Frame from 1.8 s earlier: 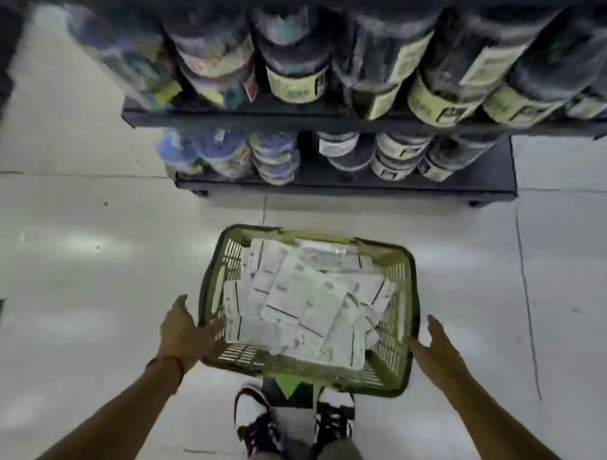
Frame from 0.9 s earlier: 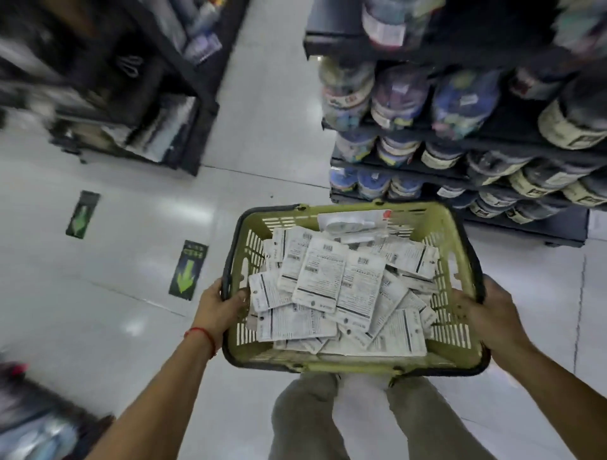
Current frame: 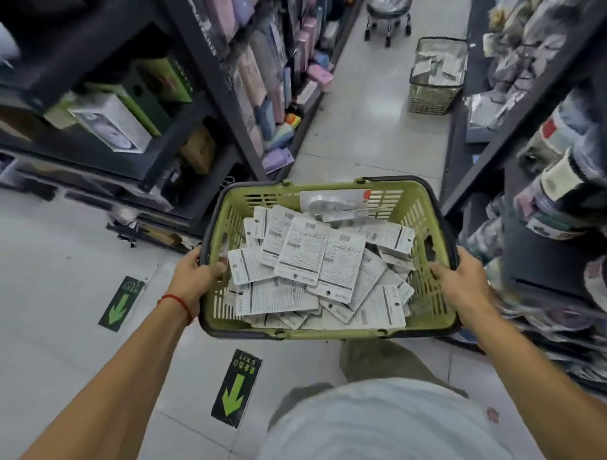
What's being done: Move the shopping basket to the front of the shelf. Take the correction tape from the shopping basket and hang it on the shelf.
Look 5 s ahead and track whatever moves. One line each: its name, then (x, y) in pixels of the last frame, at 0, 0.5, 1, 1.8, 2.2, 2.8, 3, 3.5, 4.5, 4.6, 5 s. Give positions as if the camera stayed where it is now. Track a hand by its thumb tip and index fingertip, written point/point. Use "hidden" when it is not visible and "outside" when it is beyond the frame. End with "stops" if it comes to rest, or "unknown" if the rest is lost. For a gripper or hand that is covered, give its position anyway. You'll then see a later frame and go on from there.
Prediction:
green shopping basket: (328, 258) (341, 94) outside outside outside outside outside outside outside outside outside
white correction tape pack: (303, 249) (303, 249) (303, 249) (303, 249) (303, 249) (303, 249) (303, 249) (303, 249) (303, 249) (303, 249) (452, 2)
left hand: (223, 269)/(222, 255) (265, 122)/(269, 111) (313, 20)/(313, 17) outside outside outside outside outside outside outside outside
right hand: (429, 261)/(433, 251) (420, 119)/(426, 113) (436, 34)/(447, 36) outside outside outside outside outside (448, 22)/(444, 27) (453, 16)/(457, 18) (441, 4)/(453, 3)

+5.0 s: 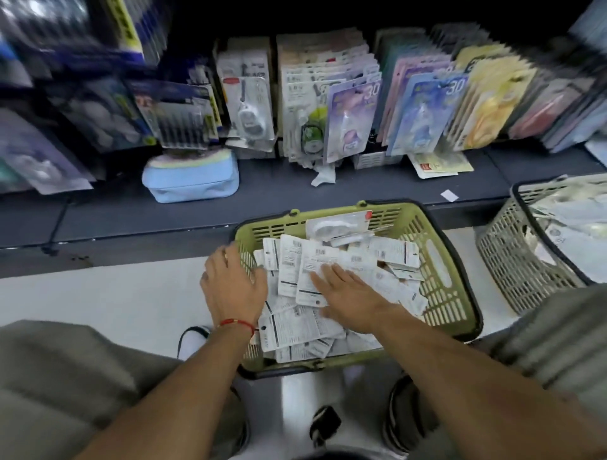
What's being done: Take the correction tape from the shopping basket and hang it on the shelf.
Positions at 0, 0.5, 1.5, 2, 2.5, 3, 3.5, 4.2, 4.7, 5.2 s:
white correction tape pack: (318, 270) (320, 236) (307, 234) (284, 207) (294, 122) outside outside outside outside outside
white correction tape pack: hidden hidden (327, 263) (304, 231) (319, 152) (240, 19) outside (247, 11) outside outside
white correction tape pack: hidden hidden hidden (369, 233) (355, 139) outside outside outside stops
left hand: (254, 269)/(238, 252) (322, 262)/(316, 241) (338, 261)/(322, 247) (317, 233)/(297, 218) (349, 151)/(329, 130) outside outside outside (212, 26)/(192, 1) (209, 3)/outside
right hand: (321, 305)/(315, 268) (360, 221)/(354, 227) (380, 221)/(379, 239) (376, 236)/(380, 224) (367, 144)/(355, 111) outside outside (269, 35)/(271, 19) outside outside

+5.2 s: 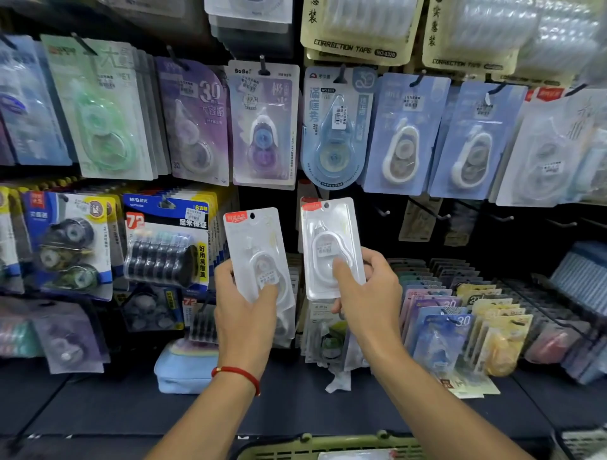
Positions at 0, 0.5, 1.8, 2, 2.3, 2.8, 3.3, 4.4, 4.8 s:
white correction tape pack: (258, 261) (272, 259) (319, 228) (316, 220) stops
white correction tape pack: hidden hidden hidden hidden hidden outside outside outside (307, 456)
left hand: (272, 278)/(249, 257) (281, 282)/(263, 250) (305, 323)/(304, 286) (311, 365)/(322, 331) outside outside/(393, 458) outside outside outside/(336, 455)
right hand: (339, 260)/(345, 252) (330, 271)/(341, 258) (324, 247)/(341, 241) (362, 324)/(355, 325) outside outside outside outside outside

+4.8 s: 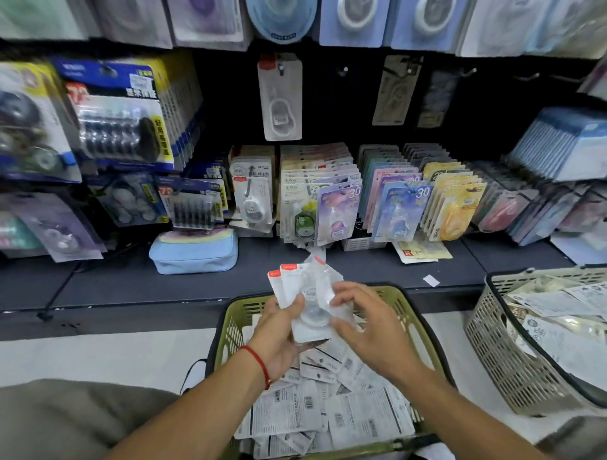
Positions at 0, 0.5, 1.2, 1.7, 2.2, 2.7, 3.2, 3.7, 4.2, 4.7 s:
white correction tape pack: (279, 292) (268, 197) (185, 109) (190, 111) (209, 109) (207, 115) (257, 123) (279, 112) (274, 102) (276, 91)
white correction tape pack: (302, 302) (285, 211) (209, 126) (218, 127) (250, 126) (272, 103) (261, 49) (261, 49) hidden hidden
white correction tape pack: (327, 296) (320, 201) (278, 97) (274, 96) (244, 38) (244, 38) hidden hidden hidden hidden
left hand: (305, 298)/(303, 292) (315, 220)/(291, 199) (223, 135)/(197, 111) (237, 144)/(206, 118) (265, 133)/(229, 122) (226, 130)/(208, 117) (262, 147)/(248, 116) (275, 159)/(261, 121) (187, 167)/(179, 118) (180, 186)/(170, 138)
right hand: (331, 321)/(332, 307) (344, 197)/(349, 186) (297, 109)/(301, 112) (287, 104)/(299, 105) (273, 144)/(275, 142) (293, 106)/(292, 110) (276, 142)/(277, 138) (293, 115)/(299, 105) (283, 143)/(286, 108) (281, 140)/(267, 106)

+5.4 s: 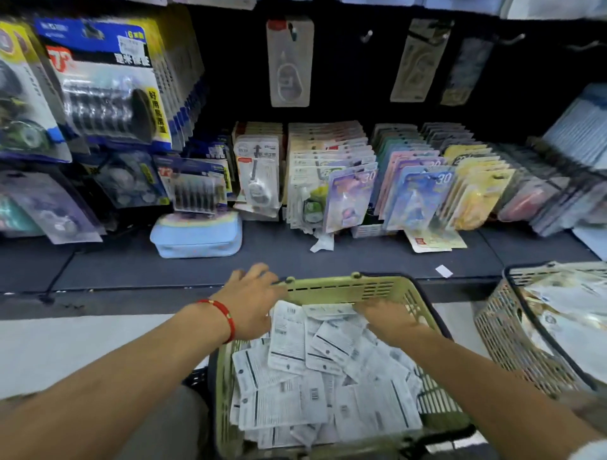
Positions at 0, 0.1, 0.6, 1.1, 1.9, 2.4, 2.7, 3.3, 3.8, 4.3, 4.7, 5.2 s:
white correction tape pack: (330, 310) (330, 310) (299, 289) (265, 280) (254, 269) (272, 265) (284, 236) (230, 115) (161, 86) (150, 79) (188, 95) (229, 108)
white correction tape pack: (337, 340) (337, 340) (337, 340) (340, 307) (273, 289) (290, 290) (301, 247) (257, 117) (210, 98) (196, 88) (232, 101) (297, 81)
white correction tape pack: hidden hidden (321, 346) (321, 346) (321, 339) (342, 302) (326, 265) (293, 100) (269, 51) (250, 49) outside outside
left hand: (269, 313)/(288, 289) (278, 319)/(297, 300) (288, 304)/(290, 289) (265, 285)/(268, 282) (271, 290)/(269, 278) (290, 294)/(283, 271) (309, 254)/(311, 237) (280, 127)/(269, 112) (217, 103)/(180, 89) (209, 96)/(170, 80) (242, 108)/(205, 89) (247, 122)/(228, 99)
right hand: (375, 320)/(359, 305) (384, 316)/(365, 311) (345, 281)/(345, 286) (353, 290)/(356, 307) (333, 369)/(323, 333) (368, 258)/(370, 279) (358, 214)/(353, 233) (311, 142)/(314, 137) (317, 100)/(318, 86) (299, 92)/(302, 75) (291, 81)/(288, 89) (306, 92)/(300, 95)

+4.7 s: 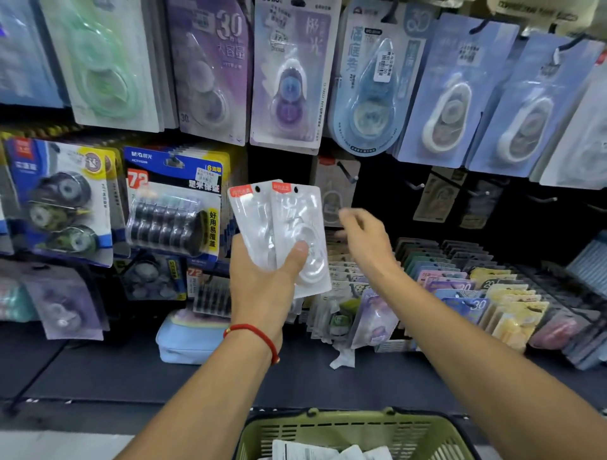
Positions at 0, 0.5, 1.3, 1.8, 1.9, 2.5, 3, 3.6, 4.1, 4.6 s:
white correction tape pack: (252, 223) (304, 235) (299, 231) (364, 223) (362, 222) (337, 204) (336, 200) (362, 240) stops
white correction tape pack: (301, 239) (364, 226) (337, 195) (332, 166) (332, 166) hidden hidden hidden hidden hidden
left hand: (306, 242)/(271, 220) (305, 252)/(292, 231) (298, 259)/(286, 222) (335, 276)/(320, 229) (335, 275)/(317, 231) (227, 282)/(230, 233) (221, 301)/(227, 250) outside outside outside
right hand: (342, 211)/(335, 214) (367, 232)/(360, 233) (346, 206)/(352, 210) (364, 232)/(362, 218) (364, 228)/(358, 217) (346, 220)/(363, 203) (336, 247)/(328, 216) outside (374, 440)/(361, 439) outside

